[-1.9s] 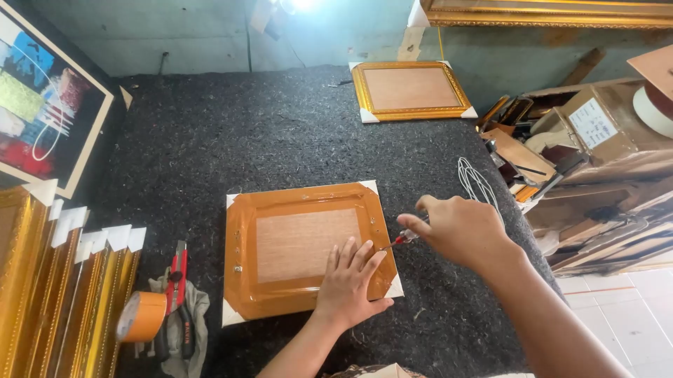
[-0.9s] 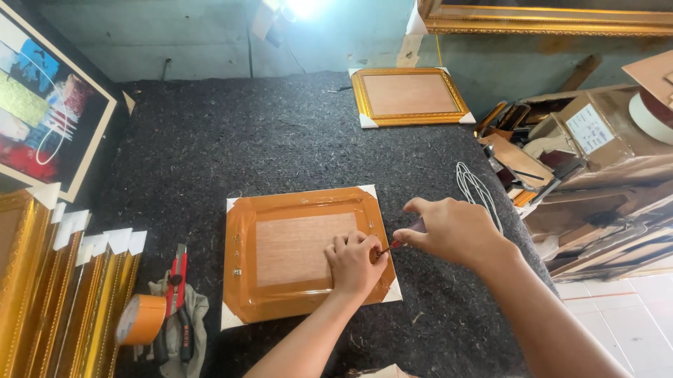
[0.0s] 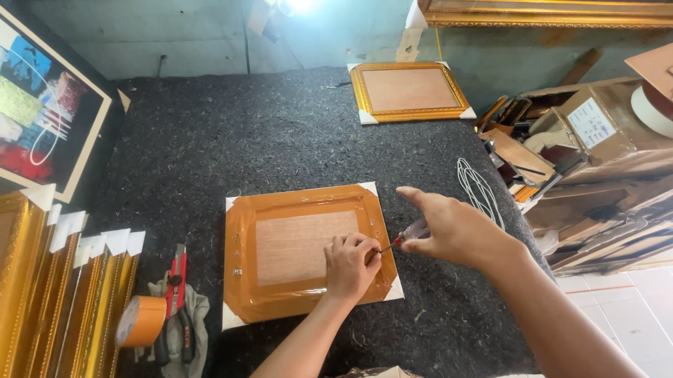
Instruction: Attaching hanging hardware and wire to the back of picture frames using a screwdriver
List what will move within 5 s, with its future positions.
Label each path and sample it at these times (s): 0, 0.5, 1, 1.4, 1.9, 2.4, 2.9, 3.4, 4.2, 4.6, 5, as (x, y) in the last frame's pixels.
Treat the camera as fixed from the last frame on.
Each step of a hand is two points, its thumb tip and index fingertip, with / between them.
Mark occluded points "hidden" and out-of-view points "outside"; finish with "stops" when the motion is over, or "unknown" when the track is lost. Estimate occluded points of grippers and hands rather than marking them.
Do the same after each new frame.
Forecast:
right hand: (403, 252)/(402, 199) (415, 238)/(410, 228) (403, 207)/(412, 211) (421, 228)/(407, 226) (412, 215)/(418, 213) (429, 243)/(392, 198) (417, 235)/(410, 216) (402, 216)/(426, 204) (417, 243)/(400, 199) (409, 230)/(406, 214) (420, 238)/(387, 199)

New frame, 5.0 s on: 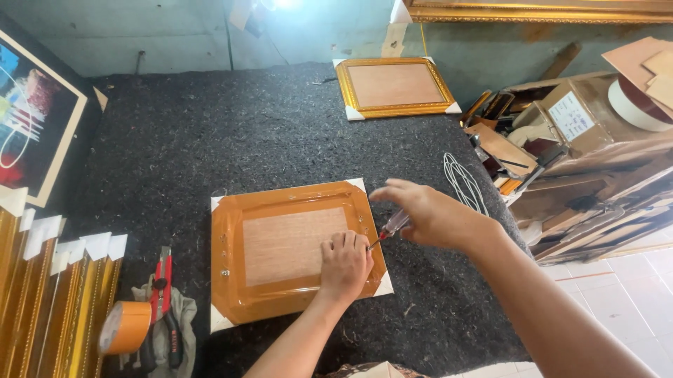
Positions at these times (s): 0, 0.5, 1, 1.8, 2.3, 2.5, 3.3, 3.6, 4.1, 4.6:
screwdriver with clear and red handle: (389, 229) (389, 231) (394, 225) (391, 226) (392, 228) (390, 227) (403, 247) (397, 267) (398, 243) (391, 241)
left hand: (366, 256)/(363, 250) (366, 255)/(363, 250) (367, 256)/(364, 250) (367, 256)/(364, 250) (366, 257)/(363, 250) (361, 254)/(359, 248) (355, 244)/(354, 243) (350, 244)/(351, 241) (358, 244)/(354, 244) (354, 247)/(356, 253)
right hand: (406, 234)/(372, 196) (395, 230)/(394, 212) (396, 240)/(389, 182) (416, 235)/(381, 185) (401, 219)/(397, 198) (414, 222)/(399, 218) (430, 261)/(416, 247) (422, 292)/(407, 283) (396, 267)/(405, 237) (363, 248)/(353, 246)

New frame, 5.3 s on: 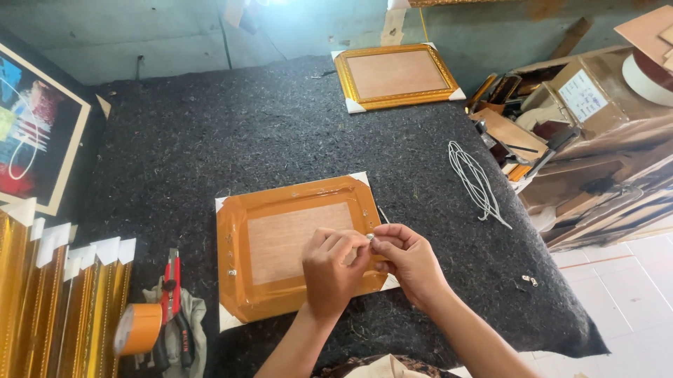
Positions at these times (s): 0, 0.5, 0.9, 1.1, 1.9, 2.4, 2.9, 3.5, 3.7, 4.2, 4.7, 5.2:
small metal hanger: (370, 237) (380, 246) (414, 270) (446, 280) (491, 276) (436, 269) (383, 265) (386, 254) (386, 255) (379, 251) (383, 254) (377, 256)
small screw: (373, 238) (409, 246) (499, 271) (540, 287) hidden hidden hidden hidden hidden hidden hidden hidden
small screw: hidden hidden hidden hidden (556, 276) (430, 268) (381, 260) (386, 253) (385, 254) (379, 250) (383, 254) (377, 254)
left hand: (363, 239)/(365, 248) (374, 251)/(376, 253) (411, 277)/(411, 278) (443, 284)/(441, 286) (489, 281)/(487, 281) (435, 273)/(434, 273) (383, 272)/(382, 270) (389, 261)/(382, 256) (386, 261)/(382, 258) (378, 253)/(373, 253) (379, 254)/(375, 259) (377, 258)/(373, 263)
right hand: (374, 242)/(375, 234) (411, 250)/(416, 244) (499, 276)/(504, 273) (551, 292)/(554, 289) (558, 279)/(557, 271) (437, 269)/(434, 256) (388, 265)/(394, 246) (391, 256)/(394, 240) (391, 259)/(399, 252) (387, 254)/(414, 262) (386, 246)/(399, 245) (384, 259)/(398, 253)

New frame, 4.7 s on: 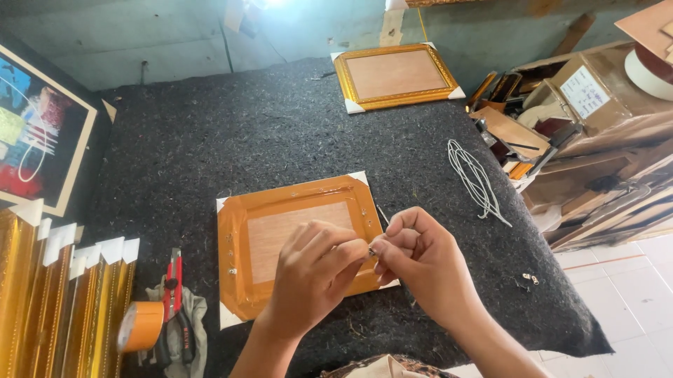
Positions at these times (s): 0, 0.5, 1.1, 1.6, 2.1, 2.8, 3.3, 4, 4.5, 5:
left hand: (366, 251)/(362, 256) (363, 254)/(359, 259) (357, 250)/(353, 253) (358, 243)/(351, 250) (356, 245)/(349, 250) (361, 248)/(357, 250) (361, 248)/(353, 250) (356, 246)/(356, 250) (356, 254)/(346, 258) (355, 249)/(350, 253)
right hand: (375, 243)/(388, 242) (373, 256)/(387, 250) (372, 252)/(409, 247) (369, 249)/(406, 244) (368, 248)/(405, 245) (371, 249)/(410, 241) (374, 251)/(408, 242) (375, 244)/(411, 238) (368, 245)/(381, 229) (368, 235)/(382, 224)

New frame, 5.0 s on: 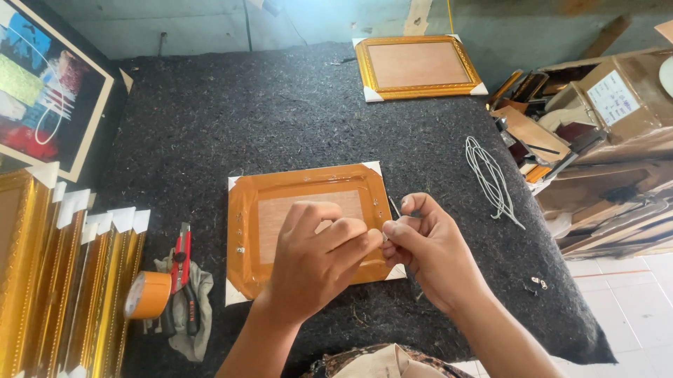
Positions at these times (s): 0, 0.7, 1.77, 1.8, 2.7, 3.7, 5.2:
left hand: (377, 237)/(371, 240) (379, 248)/(372, 245) (373, 242)/(377, 244) (374, 241)/(378, 243) (390, 258)/(384, 250) (380, 235)/(374, 249) (378, 242)/(375, 253)
right hand: (387, 224)/(402, 215) (379, 254)/(376, 247) (380, 254)/(381, 244) (380, 254)/(382, 244) (386, 253)/(390, 247) (394, 238)/(399, 246) (386, 230)/(394, 232)

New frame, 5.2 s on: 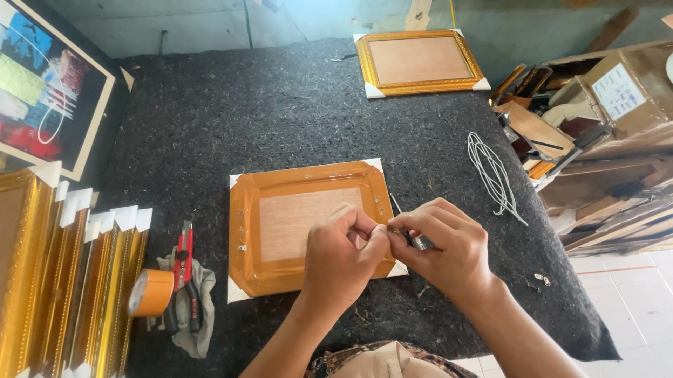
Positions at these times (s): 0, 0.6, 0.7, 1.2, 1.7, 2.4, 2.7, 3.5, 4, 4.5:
small metal hanger: (387, 228) (391, 230) (392, 230) (392, 226) (393, 227) (384, 222) (389, 223) (383, 219) (449, 243) (552, 268)
small screw: (390, 228) (393, 230) (395, 230) (396, 225) (396, 226) (389, 222) (393, 223) (401, 221) (546, 233) (610, 296)
left hand: (378, 237)/(375, 248) (379, 237)/(379, 243) (380, 236)/(380, 242) (383, 232)/(384, 238) (384, 225)/(386, 231) (376, 226)/(378, 229) (385, 231)/(388, 229) (385, 224)/(385, 215) (449, 248)/(449, 247) (544, 270)/(546, 269)
right hand: (386, 224)/(394, 227) (391, 229)/(394, 230) (393, 229)/(396, 231) (392, 233)/(398, 220) (398, 232)/(398, 223) (396, 224)/(395, 220) (398, 220)/(397, 222) (417, 224)/(414, 224) (560, 242)/(557, 244) (617, 306)/(616, 302)

